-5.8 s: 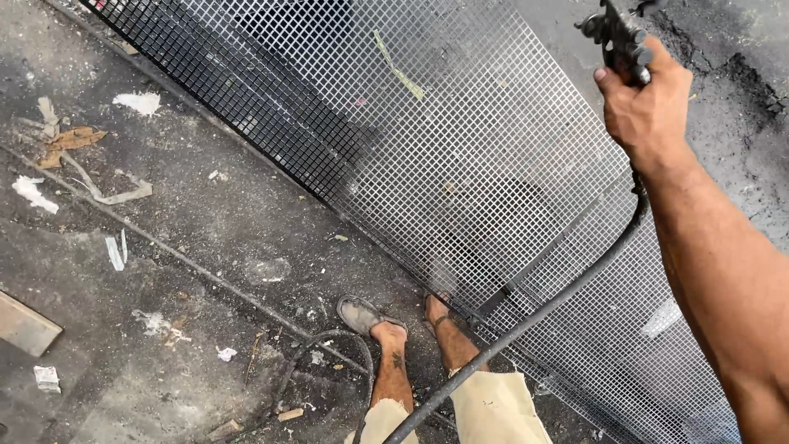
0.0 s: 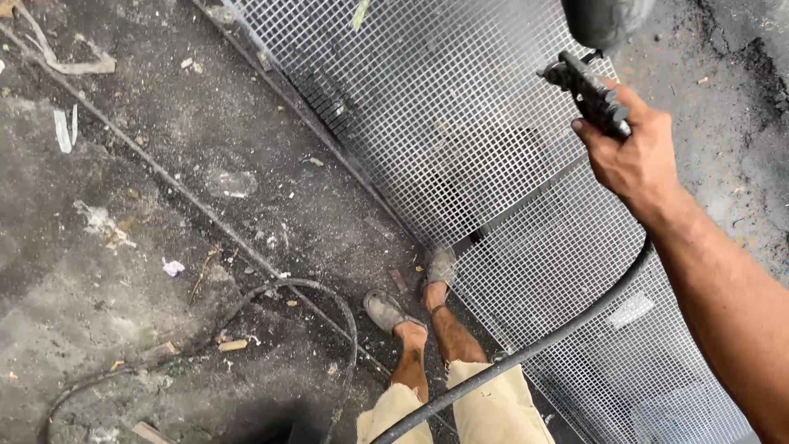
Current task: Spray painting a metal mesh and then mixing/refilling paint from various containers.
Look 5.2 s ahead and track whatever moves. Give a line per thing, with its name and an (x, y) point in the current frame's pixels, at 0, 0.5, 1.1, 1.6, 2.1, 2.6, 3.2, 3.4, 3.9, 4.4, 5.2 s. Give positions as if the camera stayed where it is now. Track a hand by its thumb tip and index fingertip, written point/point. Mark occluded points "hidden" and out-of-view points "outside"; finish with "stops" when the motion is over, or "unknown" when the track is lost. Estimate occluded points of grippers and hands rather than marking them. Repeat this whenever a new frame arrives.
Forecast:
paint spray gun with gray cup: (587, 76) (434, 174) (444, 187) (622, 108) (693, 89) (544, 172) (435, 224) (492, 172) (698, 99) (666, 133) (448, 241)
black air hose: (505, 364) outside outside (505, 368) (537, 338) (487, 367) (473, 376) (478, 369) (522, 346) (524, 355) (482, 394)
right hand: (577, 123)/(589, 87) (453, 236)/(442, 201) (467, 229)/(449, 203) (610, 146)/(624, 113) (677, 127)/(695, 89) (552, 227)/(548, 190) (478, 275)/(454, 246) (509, 227)/(498, 191) (671, 117)/(692, 112) (651, 166)/(668, 131) (489, 289)/(470, 262)

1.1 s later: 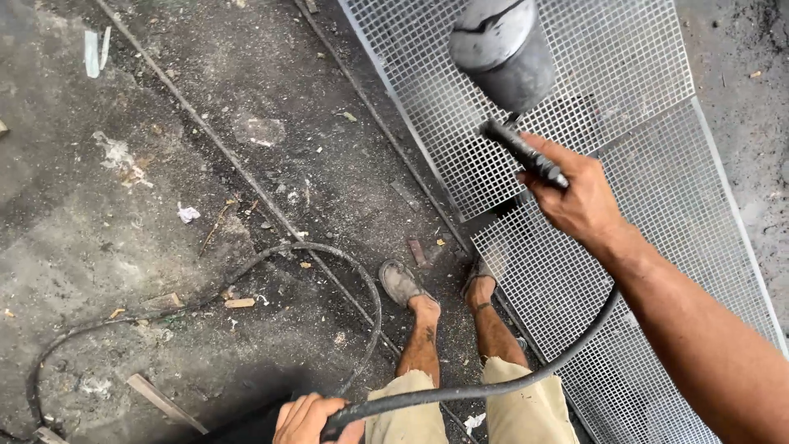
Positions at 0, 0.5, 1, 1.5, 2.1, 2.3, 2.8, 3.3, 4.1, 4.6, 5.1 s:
paint spray gun with gray cup: (512, 116) (707, 49) (783, 36) (619, 109) (490, 165) (563, 106) (787, 48) (750, 81) (501, 184) (699, 91) outside
black air hose: (450, 393) (558, 316) (595, 287) (539, 313) (519, 326) (527, 316) (574, 298) (576, 307) (526, 347) (579, 330) (591, 310)
left hand: (356, 409)/(349, 409) (456, 327)/(447, 329) (499, 293)/(488, 301) (462, 305)/(457, 303) (453, 314)/(450, 304) (451, 304)/(450, 292) (487, 292)/(481, 281) (492, 300)/(489, 288) (458, 329)/(457, 320) (478, 315)/(480, 306) (493, 304)/(496, 299)
right hand: (530, 165)/(514, 135) (687, 92)/(709, 55) (759, 79)/(785, 37) (620, 170)/(621, 130) (529, 223)/(510, 188) (573, 168)/(566, 128) (753, 69)/(778, 62) (727, 118)/(751, 80) (538, 240)/(524, 207) (676, 149)/(692, 114) outside

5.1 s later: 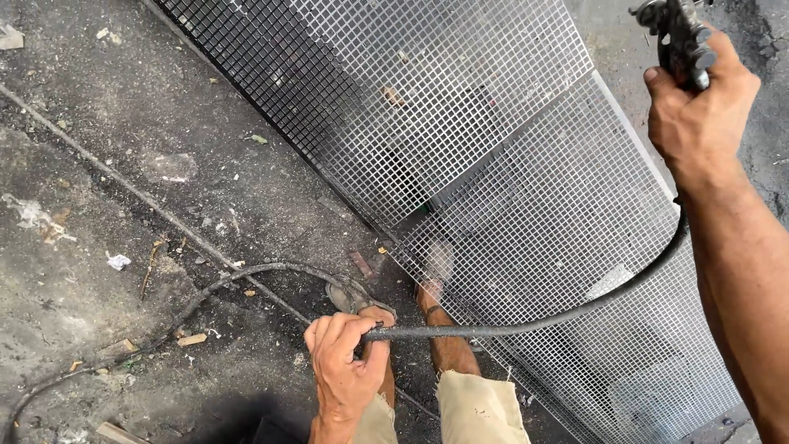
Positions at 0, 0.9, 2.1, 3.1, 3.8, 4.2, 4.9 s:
paint spray gun with gray cup: (678, 31) (415, 194) (653, 64) (450, 196) (464, 191) (597, 128) (612, 137)
black air hose: (469, 332) (387, 395) (482, 356) (433, 409) (441, 413) (476, 391) (479, 392)
left hand: (375, 335)/(378, 329) (325, 377)/(328, 363) (382, 358)/(383, 350) (362, 391)/(364, 383) (372, 396)/(372, 387) (391, 381)/(391, 375) (394, 385)/(394, 375)
right hand: (659, 69)/(674, 37) (443, 258)/(427, 223) (635, 103)/(649, 88) (479, 255)/(461, 221) (491, 242)/(472, 211) (588, 173)/(604, 139) (603, 190)/(616, 151)

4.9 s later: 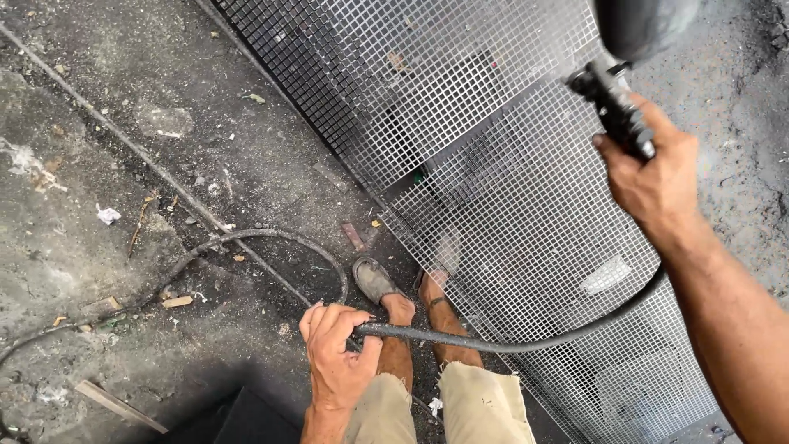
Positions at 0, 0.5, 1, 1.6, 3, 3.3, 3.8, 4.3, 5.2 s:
paint spray gun with gray cup: (610, 81) (438, 177) (392, 201) (624, 92) (408, 233) (467, 188) (643, 104) (699, 84) (406, 252)
black air hose: (456, 342) (398, 384) (387, 391) (458, 366) (441, 417) (456, 410) (504, 378) (502, 368) outside
left hand: (370, 334)/(371, 324) (328, 359)/(331, 348) (325, 369)/(327, 360) (375, 359)/(374, 349) (377, 403)/(375, 395) (386, 400)/(385, 389) (412, 379)/(413, 367) (413, 376)/(410, 366) (332, 428)/(332, 417)
right hand: (598, 139)/(614, 97) (464, 237)/(449, 203) (434, 259)/(411, 229) (608, 141)/(624, 120) (446, 279)/(424, 251) (496, 238)/(476, 209) (628, 153)/(648, 115) (679, 124)/(695, 107) (438, 301)/(413, 273)

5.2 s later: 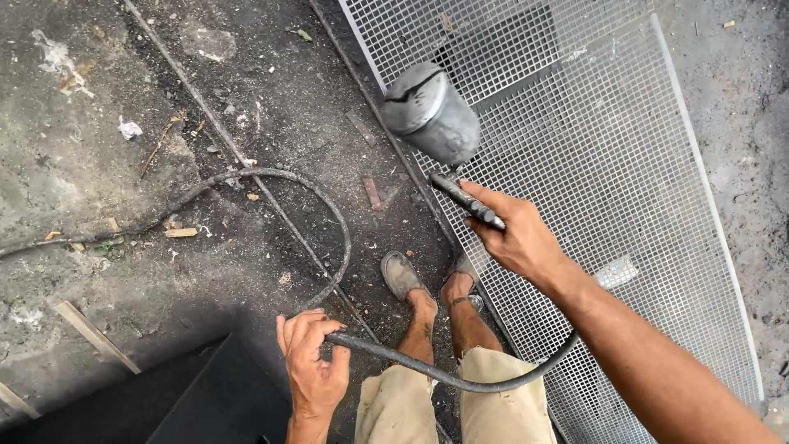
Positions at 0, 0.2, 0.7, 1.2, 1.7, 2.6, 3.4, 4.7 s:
paint spray gun with gray cup: (450, 164) (464, 154) (635, 87) (774, 47) (588, 119) (662, 83) (601, 85) (715, 90)
black air hose: (413, 364) (416, 362) (489, 340) (526, 312) (483, 346) (485, 339) (472, 344) (506, 348)
left hand: (341, 343)/(343, 332) (346, 345)/(347, 334) (400, 337)/(401, 321) (430, 326)/(425, 315) (388, 327)/(388, 321) (390, 342)/(391, 329) (373, 343)/(372, 326) (410, 342)/(411, 335)
right hand: (473, 220)/(454, 186) (490, 207)/(470, 177) (625, 144)/(635, 97) (745, 83)/(779, 51) (590, 180)/(588, 140) (641, 135)/(658, 91) (597, 141)/(596, 95) (689, 131)/(707, 115)

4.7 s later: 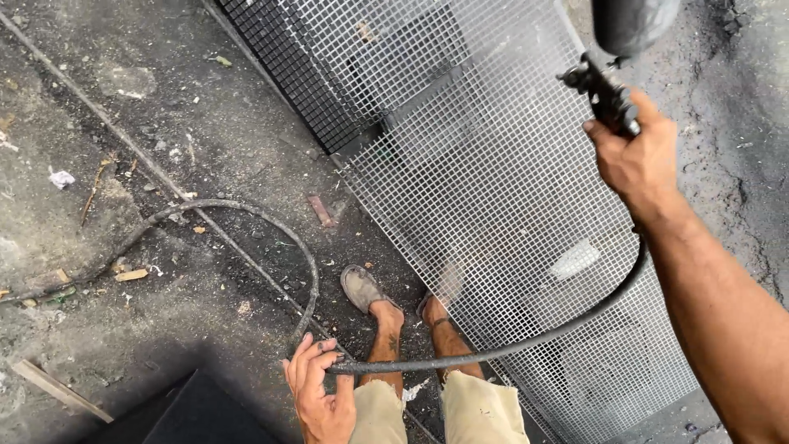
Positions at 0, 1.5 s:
paint spray gun with gray cup: (604, 76) (384, 261)
black air hose: (432, 364) outside
left hand: (344, 367)/(344, 359) outside/(309, 438)
right hand: (587, 119)/(602, 102) (425, 310)/(396, 282)

